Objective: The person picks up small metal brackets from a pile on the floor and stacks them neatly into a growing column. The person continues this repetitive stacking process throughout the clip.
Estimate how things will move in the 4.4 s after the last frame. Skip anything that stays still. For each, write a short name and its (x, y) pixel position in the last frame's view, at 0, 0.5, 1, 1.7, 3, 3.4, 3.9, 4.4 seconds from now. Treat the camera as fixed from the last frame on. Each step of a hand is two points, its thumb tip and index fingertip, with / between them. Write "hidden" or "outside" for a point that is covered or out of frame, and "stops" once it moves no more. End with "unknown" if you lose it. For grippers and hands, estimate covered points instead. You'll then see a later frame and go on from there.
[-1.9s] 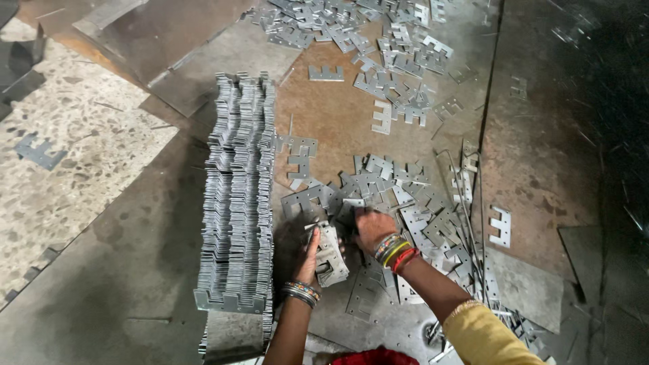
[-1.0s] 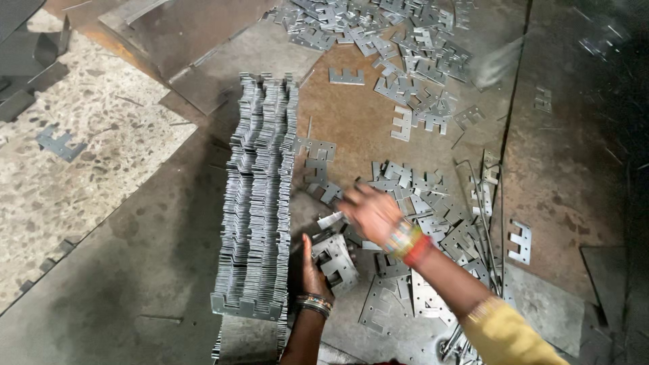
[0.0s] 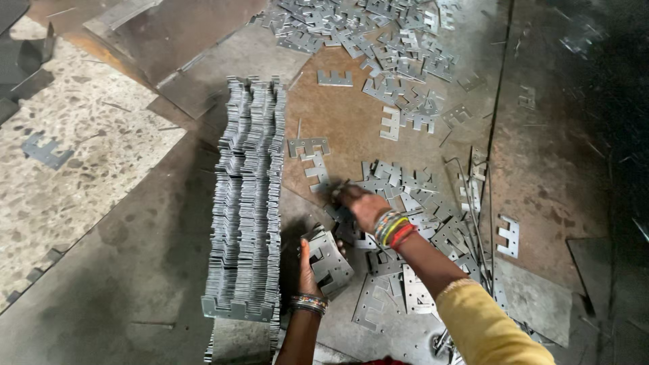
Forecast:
left hand: (301, 242)/(322, 241) (299, 243)/(317, 241) (316, 239)/(335, 242) (324, 245)/(334, 242) (312, 239)/(326, 242) (323, 244)/(337, 246) (303, 240)/(333, 242) (323, 250)/(337, 247)
right hand: (360, 212)/(339, 192) (346, 217)/(342, 199) (370, 220)/(378, 205) (392, 191)/(383, 174) (375, 214)/(359, 208) (338, 220)/(354, 192) (370, 240)/(350, 227) (379, 194)/(376, 181)

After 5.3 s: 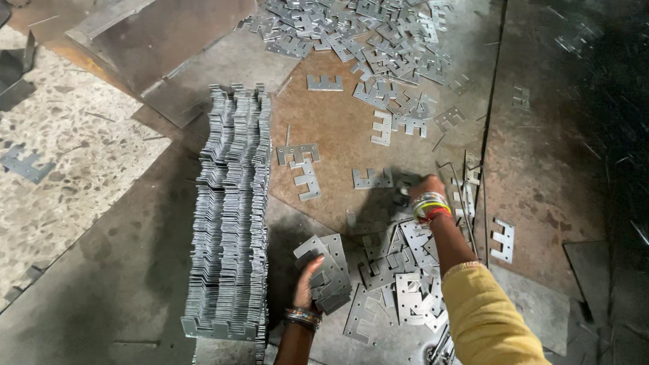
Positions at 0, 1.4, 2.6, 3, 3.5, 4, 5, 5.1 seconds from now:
bunch of E-shaped metal brackets: (329, 271) (330, 267) (319, 271) (344, 285) (327, 337) (273, 335) (247, 321) (245, 333)
E-shaped metal bracket: (306, 179) (306, 179) (318, 190) hidden hidden hidden hidden hidden
left hand: (317, 262)/(326, 261) (317, 260)/(326, 256) (308, 259)/(316, 254) (336, 262)/(345, 259) (335, 338)/(317, 249) (255, 346)/(275, 295) (191, 282)/(201, 259) (199, 282)/(209, 254)
right hand: (412, 190)/(423, 188) (373, 219)/(368, 203) (325, 195)/(333, 185) (378, 290)/(362, 277) (357, 338)/(410, 265) (274, 340)/(301, 289) (249, 340)/(298, 275) (246, 344)/(289, 275)

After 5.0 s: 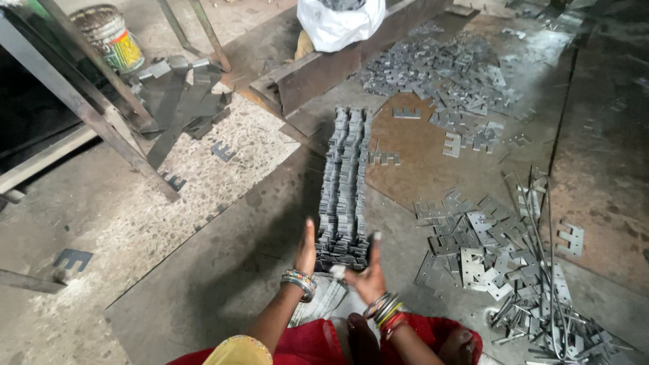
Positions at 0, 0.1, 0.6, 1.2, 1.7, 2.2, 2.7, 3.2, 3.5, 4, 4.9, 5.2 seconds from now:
bunch of E-shaped metal brackets: (342, 253) (340, 259) (339, 264) (338, 264) stops
left hand: (306, 227)/(308, 225) (311, 228)/(314, 221) (306, 222)/(302, 214) (316, 247)/(314, 239) (312, 244)/(310, 241) (319, 241)/(309, 229) (321, 247)/(311, 232) (315, 234)/(313, 225) (317, 237)/(308, 224) (323, 244)/(309, 226) (310, 210)/(323, 210) (323, 208)/(313, 200)
right hand: (340, 275)/(378, 238) (338, 274)/(371, 235) (343, 271)/(375, 233) (363, 280)/(365, 263) (330, 292)/(361, 259) (331, 290)/(354, 244) (339, 299)/(353, 255) (334, 280)/(366, 244) (334, 292)/(360, 245) (348, 304)/(354, 251) (345, 232)/(368, 220) (352, 238)/(372, 220)

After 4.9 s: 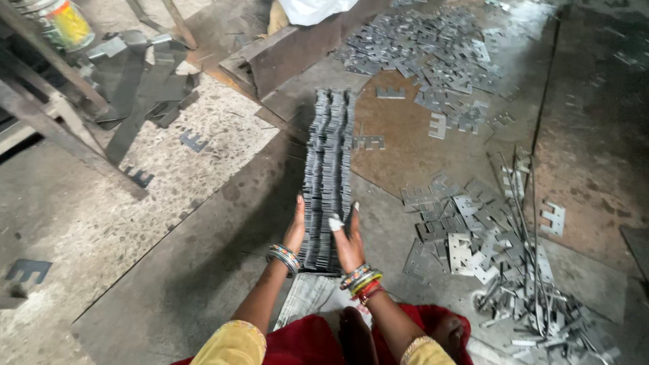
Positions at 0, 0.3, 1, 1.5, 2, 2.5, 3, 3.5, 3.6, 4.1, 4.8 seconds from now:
small bunch of E-shaped metal brackets: hidden hidden (444, 232) (412, 215) (416, 197) (424, 195) (413, 212) (407, 200) (413, 206) (443, 214) (438, 231)
left hand: (295, 199)/(308, 197) (309, 197)/(297, 188) (445, 248)/(446, 246) (407, 224)/(406, 225) (416, 215)/(412, 207) (419, 224)/(416, 207) (388, 194)/(404, 201) (385, 197)/(396, 187) (386, 196)/(400, 187) (398, 194)/(406, 197) (428, 243)/(431, 229)
right hand: (333, 220)/(356, 205) (341, 225)/(360, 205) (476, 226)/(481, 222) (490, 214)/(490, 208) (461, 197)/(456, 188) (440, 195)/(438, 194) (436, 214)/(435, 205) (462, 228)/(465, 221) (450, 231)/(454, 220) (493, 203)/(491, 191) (469, 223)/(465, 214)

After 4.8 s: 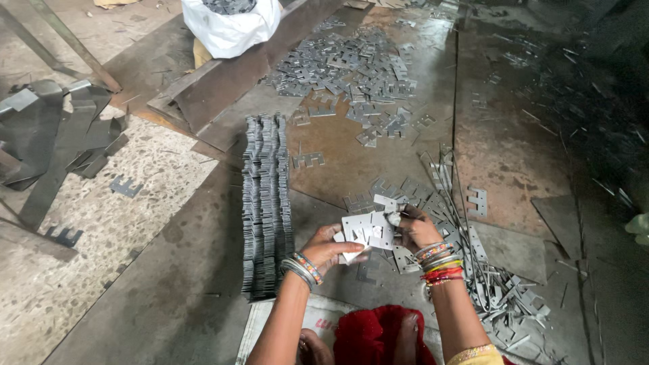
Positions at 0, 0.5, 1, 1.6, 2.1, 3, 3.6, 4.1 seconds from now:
small bunch of E-shaped metal brackets: (367, 232) (345, 228) (343, 237) (325, 243) (368, 258) (333, 256) (303, 254) (259, 289)
left hand: (356, 245)/(359, 231) (335, 218)/(326, 209) (322, 215)/(334, 223) (326, 230)/(315, 220) (353, 272)/(356, 255) (352, 269)/(346, 249) (250, 280)/(249, 271) (250, 278)/(244, 272)
right hand: (394, 220)/(391, 212) (379, 236)/(378, 227) (367, 221)/(365, 211) (385, 244)/(384, 239) (369, 268)/(369, 236) (333, 252)/(339, 234) (320, 267)/(312, 245) (283, 298)/(260, 285)

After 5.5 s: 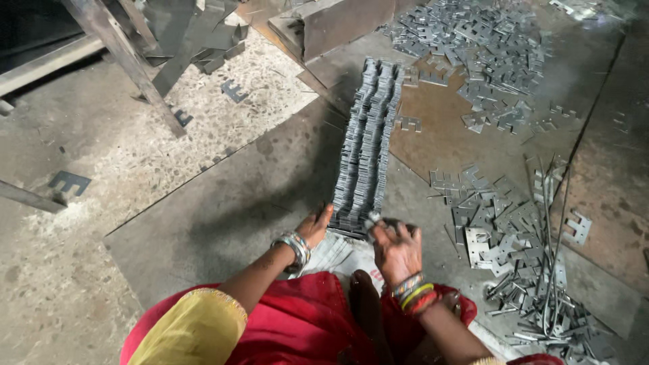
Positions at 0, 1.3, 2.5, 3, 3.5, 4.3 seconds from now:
small bunch of E-shaped metal brackets: (383, 226) (383, 225) (386, 218) (417, 219) (405, 213) (449, 226)
left hand: (333, 204)/(323, 200) (328, 206)/(326, 199) (328, 189)/(326, 197) (345, 199)/(330, 193) (355, 210)/(327, 194) (344, 199)/(335, 199)
right hand: (377, 235)/(372, 222) (379, 238)/(378, 227) (387, 223)/(380, 209) (407, 223)/(415, 211) (402, 222)/(411, 213) (445, 217)/(452, 213)

